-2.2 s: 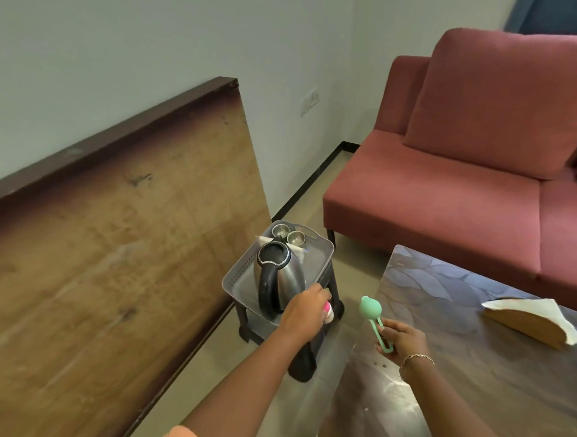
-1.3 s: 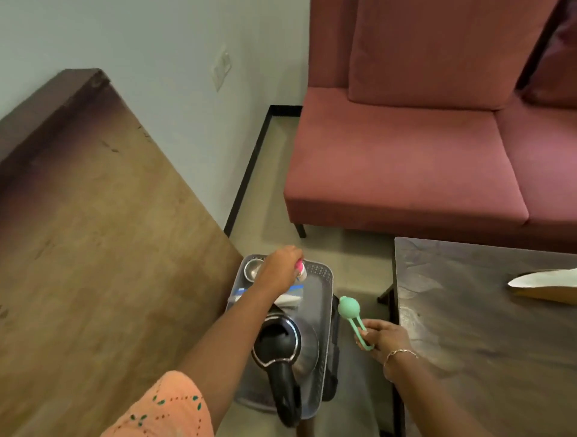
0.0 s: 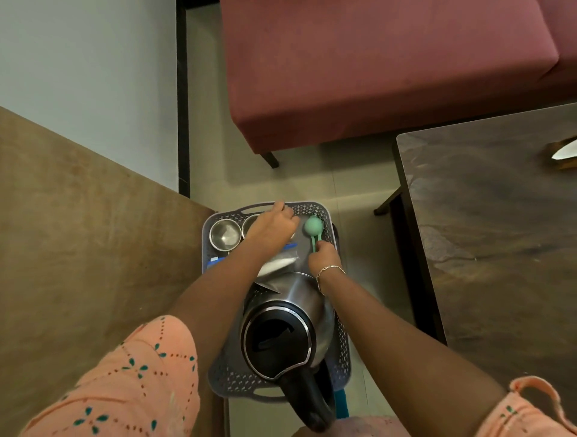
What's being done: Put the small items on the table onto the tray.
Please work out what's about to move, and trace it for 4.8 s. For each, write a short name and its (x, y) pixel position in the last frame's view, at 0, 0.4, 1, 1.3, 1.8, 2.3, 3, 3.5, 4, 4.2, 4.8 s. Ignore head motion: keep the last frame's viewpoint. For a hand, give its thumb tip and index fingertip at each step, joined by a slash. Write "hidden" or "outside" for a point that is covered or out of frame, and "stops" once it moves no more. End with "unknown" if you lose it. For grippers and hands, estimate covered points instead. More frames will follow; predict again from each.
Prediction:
left hand: (287, 224)/(289, 214) (310, 228)/(297, 209) (501, 327)/(464, 280) outside/(572, 288) outside outside outside outside outside outside outside
right hand: (314, 256)/(308, 254) (336, 257)/(329, 244) outside/(574, 274) outside outside outside outside outside outside outside outside

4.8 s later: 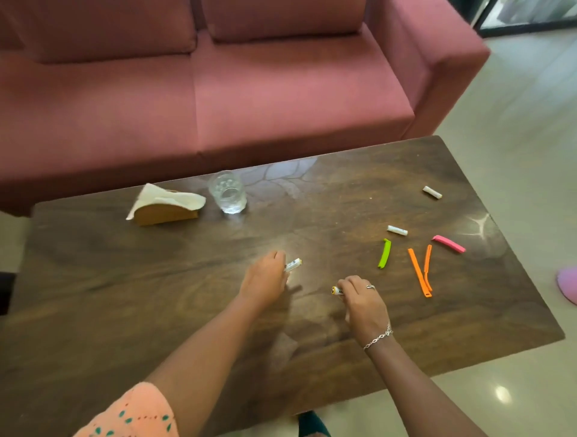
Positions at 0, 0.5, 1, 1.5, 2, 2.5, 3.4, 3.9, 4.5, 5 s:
white AA battery: (293, 264) (89, 353) outside outside outside outside outside stops
white AA battery: (338, 290) (174, 357) (41, 362) outside outside outside outside outside stops
left hand: (282, 268)/(276, 264) (76, 359)/(75, 351) outside outside outside outside outside outside outside outside
right hand: (342, 295)/(337, 291) (188, 363)/(170, 364) (57, 373)/(26, 372) outside outside outside outside outside outside (79, 332)/(62, 322)

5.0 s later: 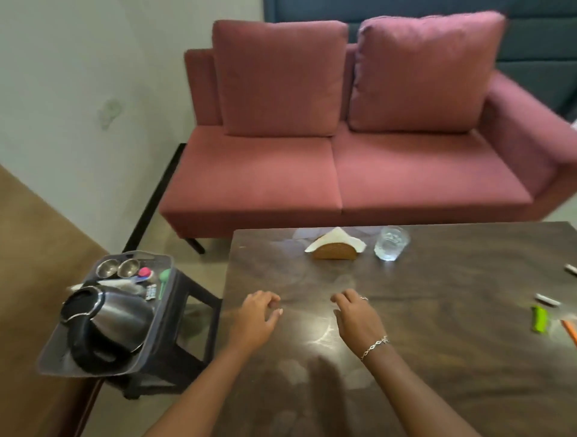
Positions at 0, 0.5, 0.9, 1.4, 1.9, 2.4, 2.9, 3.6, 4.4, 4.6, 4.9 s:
white AA battery: (547, 299) (547, 299) (547, 299) (547, 299) (547, 299) (549, 300) (540, 290) (481, 296) (269, 328) (242, 328) (212, 309)
white AA battery: (572, 268) (572, 268) (572, 268) (572, 268) (572, 268) (563, 267) (562, 269) (508, 284) (333, 315) (303, 314) (269, 300)
left hand: (284, 304)/(283, 295) (356, 289)/(354, 281) (414, 292)/(409, 285) (521, 281)/(517, 277) (531, 290)/(526, 288) (531, 302)/(535, 299) (534, 289)/(528, 286) (472, 297)/(468, 296) (261, 334)/(262, 332) (236, 333)/(237, 328) (205, 311)/(205, 309)
right hand: (344, 323)/(339, 312) (399, 321)/(396, 308) (470, 334)/(465, 321) outside outside (576, 276)/(571, 271) (575, 278)/(566, 268) (510, 287)/(503, 283) (333, 319)/(328, 314) (303, 319)/(298, 313) (270, 303)/(265, 299)

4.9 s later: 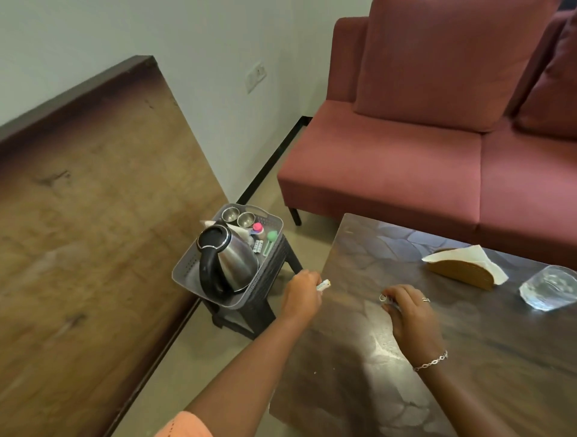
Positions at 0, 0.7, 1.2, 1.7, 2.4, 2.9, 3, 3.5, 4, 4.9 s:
white AA battery: (323, 286) hidden hidden (263, 247) stops
white AA battery: (388, 301) (327, 270) (308, 270) (299, 245) (261, 258) (261, 258) (261, 258) (261, 258) (261, 258) hidden
left hand: (317, 286)/(317, 283) (268, 236)/(266, 232) (261, 236)/(263, 238) (273, 248)/(267, 245) (273, 264)/(263, 256) (276, 264)/(266, 252) (279, 266)/(268, 252) (309, 288)/(297, 259) (456, 399)/(442, 344) outside
right hand: (388, 305)/(385, 299) (323, 270)/(321, 265) (303, 265)/(301, 264) (293, 244)/(292, 236) (264, 242)/(261, 243) (267, 244)/(265, 244) (270, 238)/(268, 237) (335, 296)/(335, 279) outside/(493, 413) outside

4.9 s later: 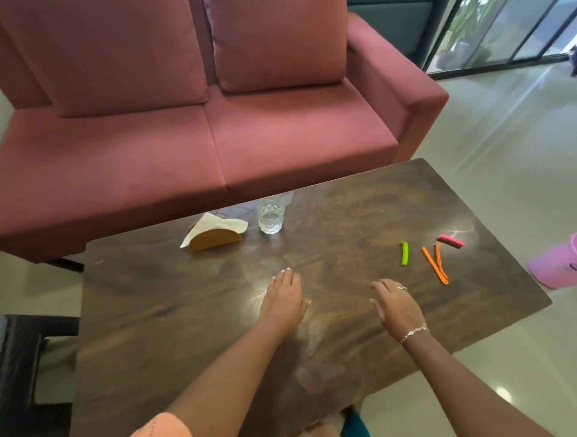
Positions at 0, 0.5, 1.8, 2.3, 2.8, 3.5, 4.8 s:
lime green bag clip: (405, 253) (405, 253) (379, 244) (251, 299) (74, 390) outside outside
pink bag clip: (451, 241) (451, 241) (434, 226) (326, 266) (158, 333) outside outside
left hand: (313, 292)/(301, 268) (390, 254)/(379, 248) (378, 251)/(371, 252) (254, 311)/(248, 308) (79, 407)/(72, 406) outside outside
right hand: (379, 311)/(376, 293) (465, 263)/(462, 254) (437, 236)/(437, 232) (338, 277)/(336, 274) (176, 340)/(176, 344) outside outside

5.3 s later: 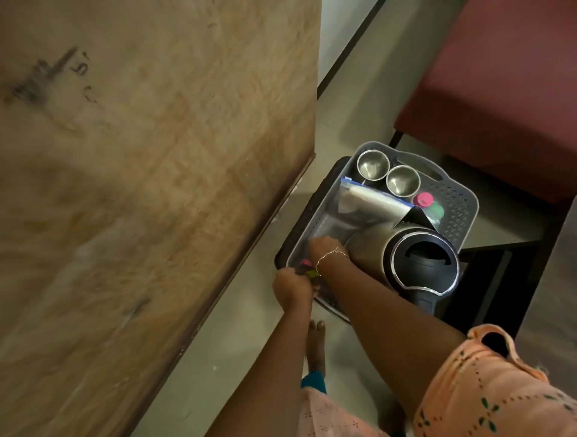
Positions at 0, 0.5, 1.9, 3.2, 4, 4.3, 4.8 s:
pink bag clip: (307, 263) (320, 265) stops
left hand: (305, 274)/(311, 277) (339, 323)/(335, 317) outside outside outside outside outside
right hand: (307, 257)/(316, 247) (406, 350)/(402, 327) outside outside outside outside outside

